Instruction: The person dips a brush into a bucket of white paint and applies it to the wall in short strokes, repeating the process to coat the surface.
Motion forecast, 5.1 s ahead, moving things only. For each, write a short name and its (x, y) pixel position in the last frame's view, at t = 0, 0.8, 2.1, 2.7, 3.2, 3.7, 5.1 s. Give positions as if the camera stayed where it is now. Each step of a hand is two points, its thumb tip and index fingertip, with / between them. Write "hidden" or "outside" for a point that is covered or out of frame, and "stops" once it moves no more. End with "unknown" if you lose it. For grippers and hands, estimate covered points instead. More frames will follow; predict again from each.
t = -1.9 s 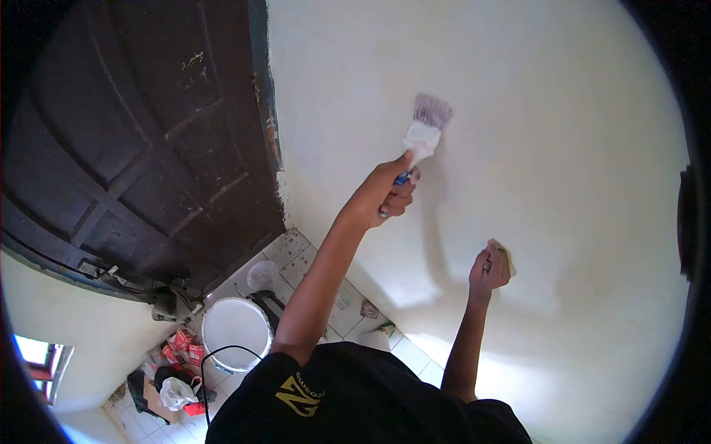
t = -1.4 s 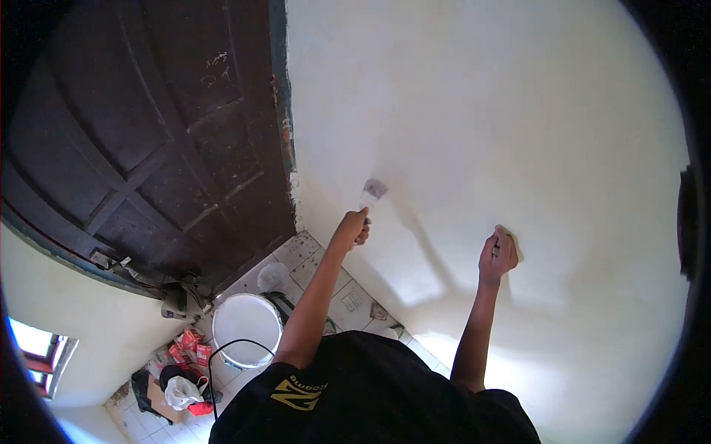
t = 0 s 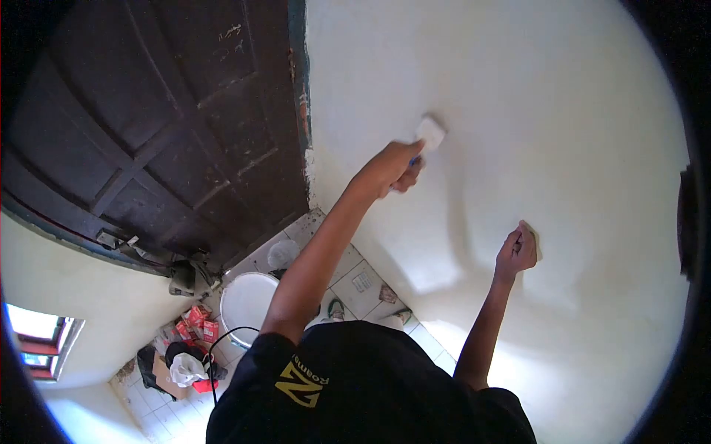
paintbrush with blue handle: (424, 143) (399, 218) (401, 194) (465, 93) (444, 147) (444, 172) (483, 152)
left hand: (423, 141)/(417, 167) (400, 216)/(395, 235) (399, 192)/(396, 210) (461, 70)/(459, 102) (435, 150)/(427, 177) (444, 169)/(435, 187) (480, 147)/(470, 171)
right hand: (523, 227)/(523, 221) (522, 229)/(523, 223) (523, 229)/(523, 223) (523, 228)/(524, 222) (520, 229)/(521, 223) (511, 236)/(511, 229) (541, 228)/(542, 220)

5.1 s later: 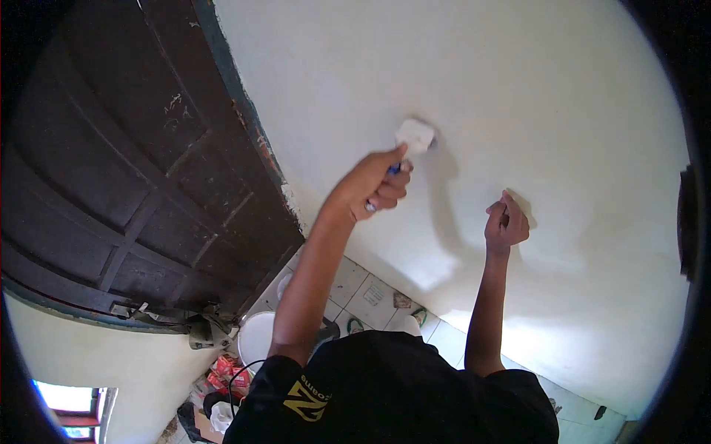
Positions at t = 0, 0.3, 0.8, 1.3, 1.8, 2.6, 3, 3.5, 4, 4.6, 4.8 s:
paintbrush with blue handle: (409, 147) (393, 47) (355, 199) (344, 160) (331, 88) (353, 185) (312, 39) (337, 192) (339, 109) (347, 199) (339, 206)
left hand: (404, 143)/(401, 170) (384, 51)/(388, 92) (351, 201)/(352, 220) (347, 156)/(344, 178) (324, 93)/(334, 124) (351, 185)/(352, 206) (310, 52)/(326, 89) (339, 192)/(340, 211) (336, 104)/(341, 135) (341, 199)/(345, 219) (336, 203)/(337, 221)

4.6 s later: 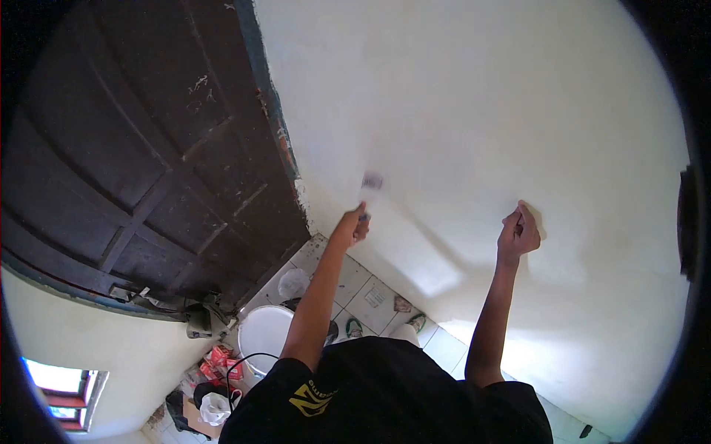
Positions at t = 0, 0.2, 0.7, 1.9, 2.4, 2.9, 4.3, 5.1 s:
paintbrush with blue handle: (368, 199) (358, 205) (377, 81) (360, 160) (351, 139) (356, 99) (370, 211) (384, 352)
left hand: (362, 198)/(364, 219) (355, 202)/(355, 220) (366, 86)/(370, 121) (353, 160)/(353, 182) (347, 136)/(348, 159) (346, 105)/(354, 130) (369, 212)/(373, 230) (390, 362)/(397, 365)
right hand: (520, 209)/(520, 202) (521, 209)/(521, 201) (521, 210)/(521, 202) (504, 192)/(502, 185) (503, 193)/(501, 186) (502, 193)/(501, 186) (498, 198)/(494, 191) (397, 380)/(390, 377)

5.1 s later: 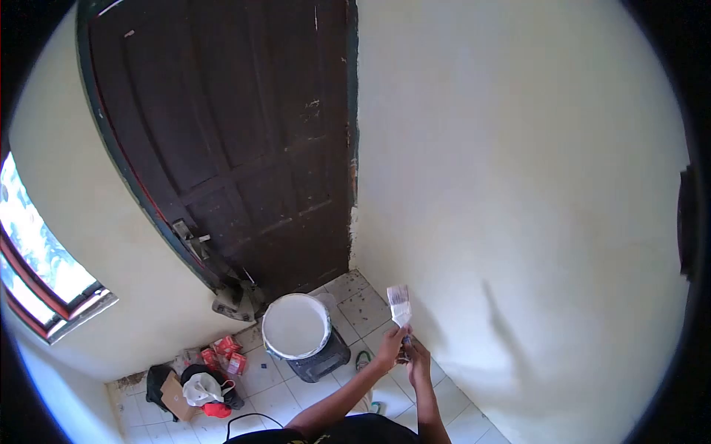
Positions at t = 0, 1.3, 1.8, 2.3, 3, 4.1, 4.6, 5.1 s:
paintbrush with blue handle: (401, 316) (302, 297) (340, 268) (307, 306) (290, 332) (294, 331) (303, 335) (292, 333)
left hand: (404, 325)/(409, 333) (305, 313)/(307, 314) (329, 289)/(332, 289) (272, 342)/(265, 340) (278, 350)/(261, 336) stops
right hand: (407, 344)/(401, 343) (316, 321)/(305, 312) (353, 283)/(349, 281) (317, 302)/(316, 303) (289, 331)/(290, 331) (292, 328)/(295, 331) (303, 328)/(305, 330) (290, 332)/(291, 331)

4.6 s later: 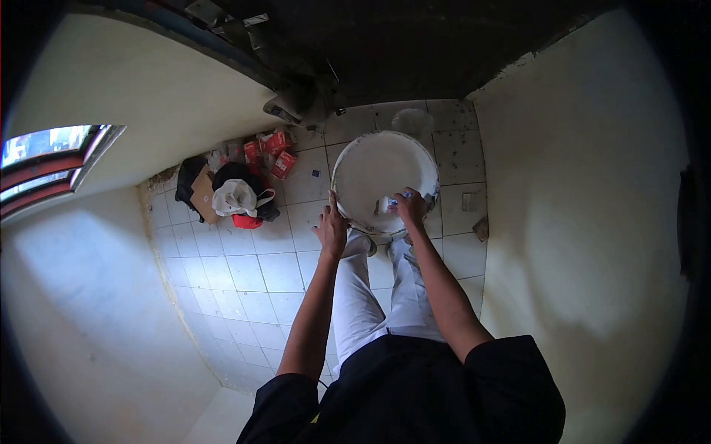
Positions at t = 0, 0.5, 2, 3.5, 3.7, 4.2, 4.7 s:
paintbrush with blue handle: (391, 203) (377, 199) (385, 205) (389, 201) (390, 204) (377, 202) (392, 193)
right hand: (395, 192)/(396, 195) (375, 196)/(376, 194) (387, 199)/(390, 202) (396, 191)/(398, 197) (395, 193)/(400, 196) (372, 194)/(378, 191) (391, 193)/(394, 192)

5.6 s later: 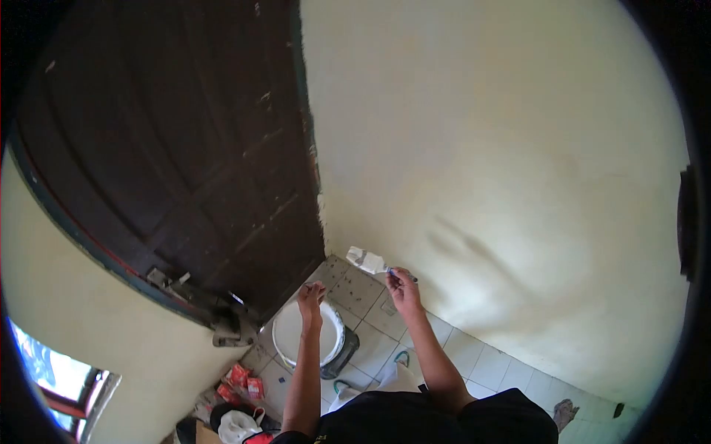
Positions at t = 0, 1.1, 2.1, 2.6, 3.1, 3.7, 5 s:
paintbrush with blue handle: (374, 264) outside (475, 133) outside (464, 37) (465, 15) outside
left hand: (317, 284)/(318, 289) (427, 167)/(432, 171) (424, 170)/(429, 174) (424, 170)/(429, 173) (421, 172)/(425, 175) stops
right hand: (397, 272)/(396, 271) outside (481, 130)/(481, 123) outside (465, 38)/(465, 33) (465, 33)/(456, 28) outside

